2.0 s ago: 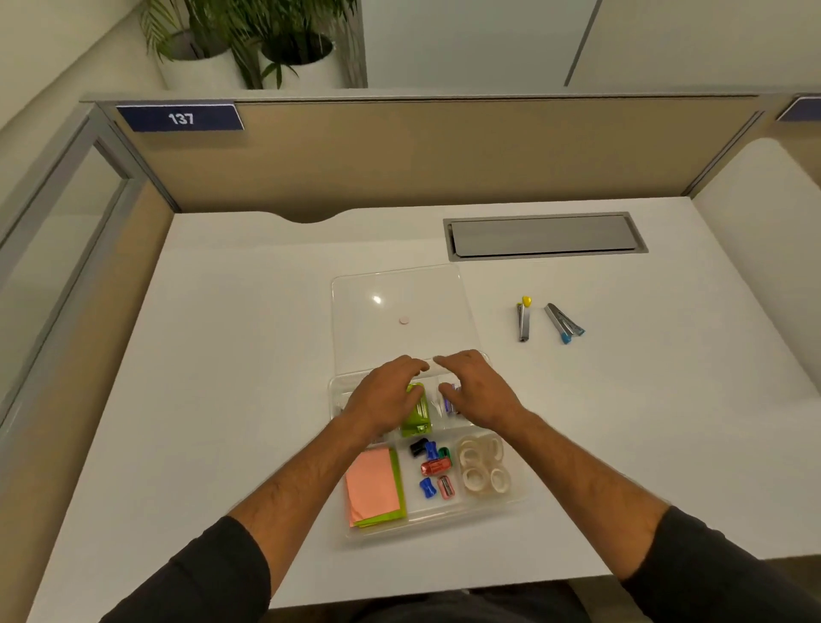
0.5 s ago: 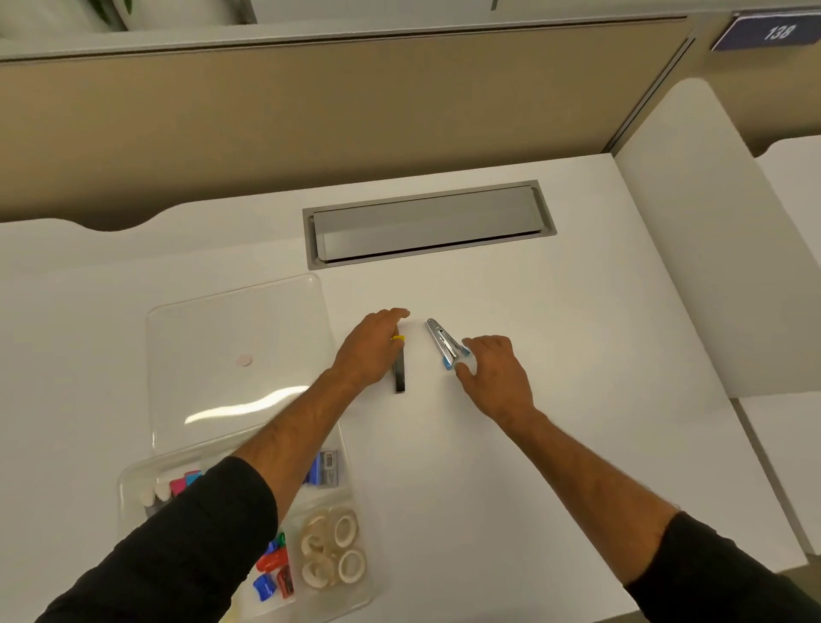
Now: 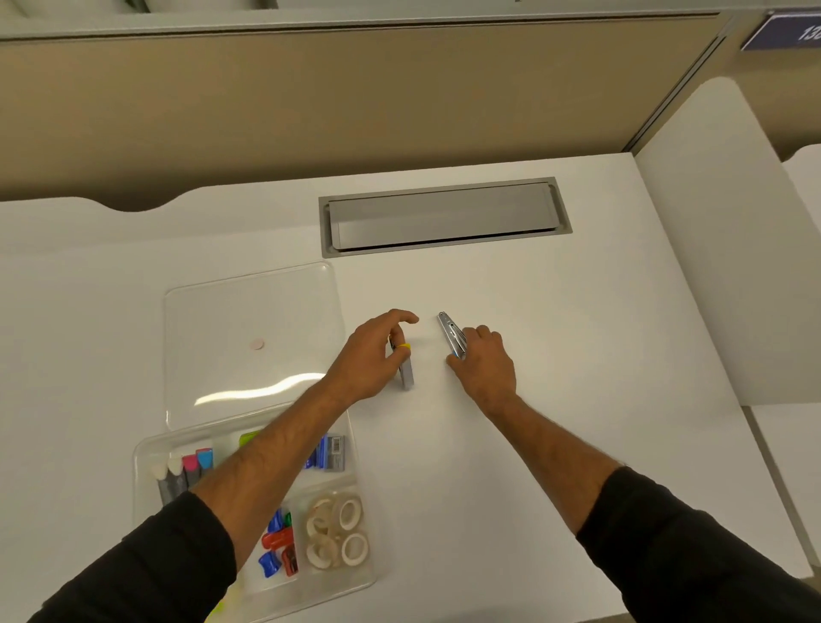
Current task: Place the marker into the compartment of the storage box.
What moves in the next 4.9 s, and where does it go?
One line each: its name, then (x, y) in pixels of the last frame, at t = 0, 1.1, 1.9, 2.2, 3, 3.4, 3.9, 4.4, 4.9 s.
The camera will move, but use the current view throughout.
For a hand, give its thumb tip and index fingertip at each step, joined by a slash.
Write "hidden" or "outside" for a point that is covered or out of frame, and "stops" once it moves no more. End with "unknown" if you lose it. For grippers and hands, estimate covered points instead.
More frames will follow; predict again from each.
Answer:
small metal stapler with yellow tip: (404, 365) (204, 489) (82, 517) (77, 506) (88, 498) (90, 497) (147, 470) (172, 461) (175, 462)
small metal stapler with blue tip: (453, 335) (294, 463) (173, 498) (155, 497) (184, 488) stops
left hand: (406, 349)/(417, 325) (212, 487)/(224, 456) (71, 506)/(65, 494) (62, 495)/(60, 487) (72, 489)/(71, 481) (78, 487)/(73, 481) (120, 472)/(122, 467) (140, 473)/(149, 461) (142, 470)/(154, 452)
right hand: (457, 358)/(466, 348) (290, 464)/(297, 460) (164, 503)/(174, 496) (145, 517)/(161, 505) (182, 510)/(183, 476) (179, 485)/(175, 468) (156, 487)/(159, 472) (183, 474)/(193, 462) (184, 477)/(193, 459)

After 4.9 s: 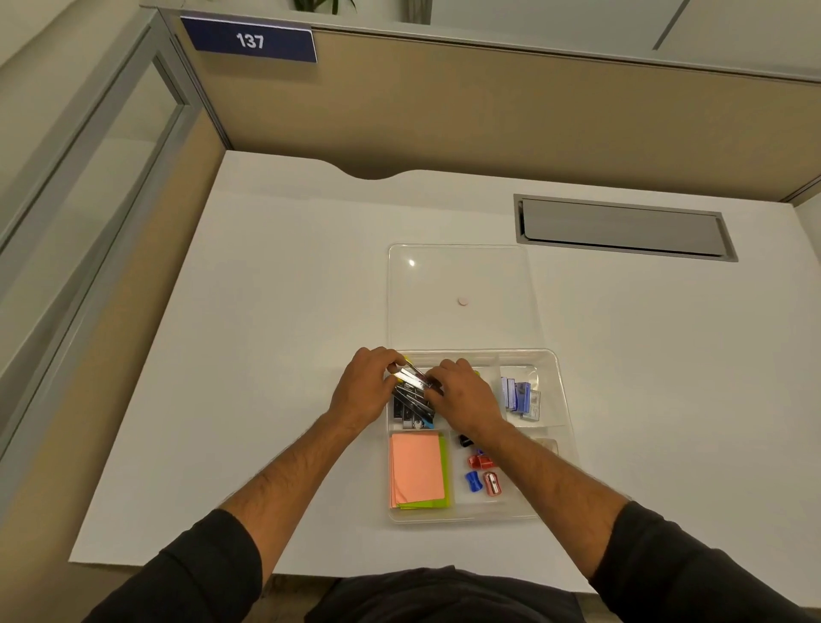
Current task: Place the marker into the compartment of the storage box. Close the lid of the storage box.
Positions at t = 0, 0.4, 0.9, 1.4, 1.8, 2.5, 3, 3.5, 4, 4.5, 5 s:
clear plastic box lid: (462, 301) (462, 301) (462, 301) (462, 301) (462, 301) (466, 300) (471, 264) (488, 296) (484, 374) (491, 426) (487, 430)
left hand: (393, 375)/(404, 362) (394, 378)/(406, 361) (396, 379)/(405, 354) (405, 371)/(406, 339) (393, 325)/(393, 313) (398, 314)/(387, 297) (379, 287)/(385, 263) (369, 311)/(369, 303) (376, 410)/(361, 387) (388, 462)/(386, 441) (384, 455)/(382, 437)
right hand: (426, 388)/(426, 377) (430, 386)/(423, 364) (431, 387)/(426, 372) (438, 372)/(434, 361) (487, 329)/(483, 331) (528, 311)/(546, 300) (544, 280)/(557, 268) (590, 311)/(583, 305) (595, 419)/(597, 395) (602, 462)/(596, 455) (589, 463)/(585, 465)

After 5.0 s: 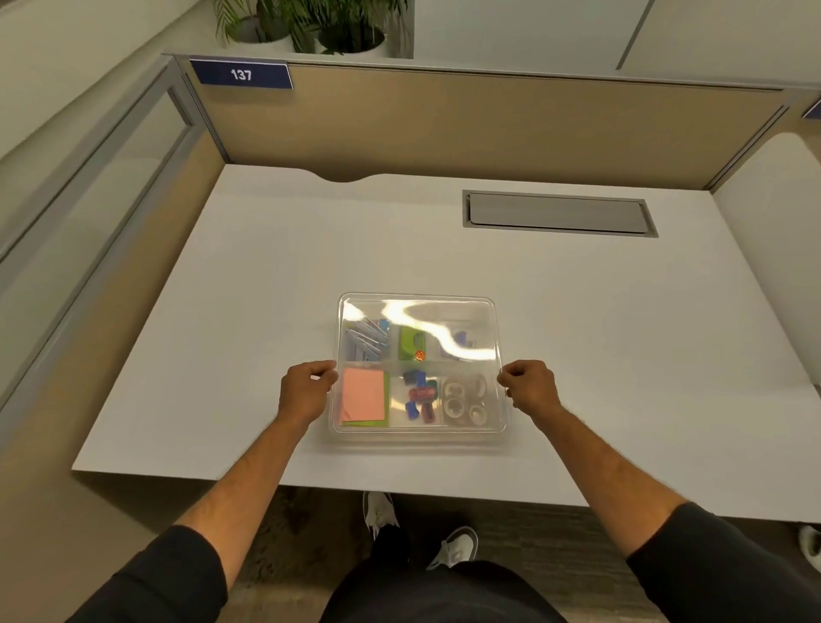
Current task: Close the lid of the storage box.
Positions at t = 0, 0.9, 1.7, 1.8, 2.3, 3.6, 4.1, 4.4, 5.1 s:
left hand: (331, 374)/(331, 364) (330, 351)/(328, 343) (344, 305)/(348, 309) (346, 306)/(348, 310) (342, 310)/(348, 309) (335, 365)/(338, 359) (332, 407)/(334, 399) (334, 424)/(330, 404) (332, 414)/(331, 397)
right hand: (503, 381)/(499, 383) (500, 343)/(500, 342) (484, 304)/(482, 309) (484, 305)/(481, 310) (486, 308)/(483, 313) (492, 364)/(495, 370) (500, 414)/(497, 413) (499, 425)/(496, 420) (497, 427)/(498, 423)

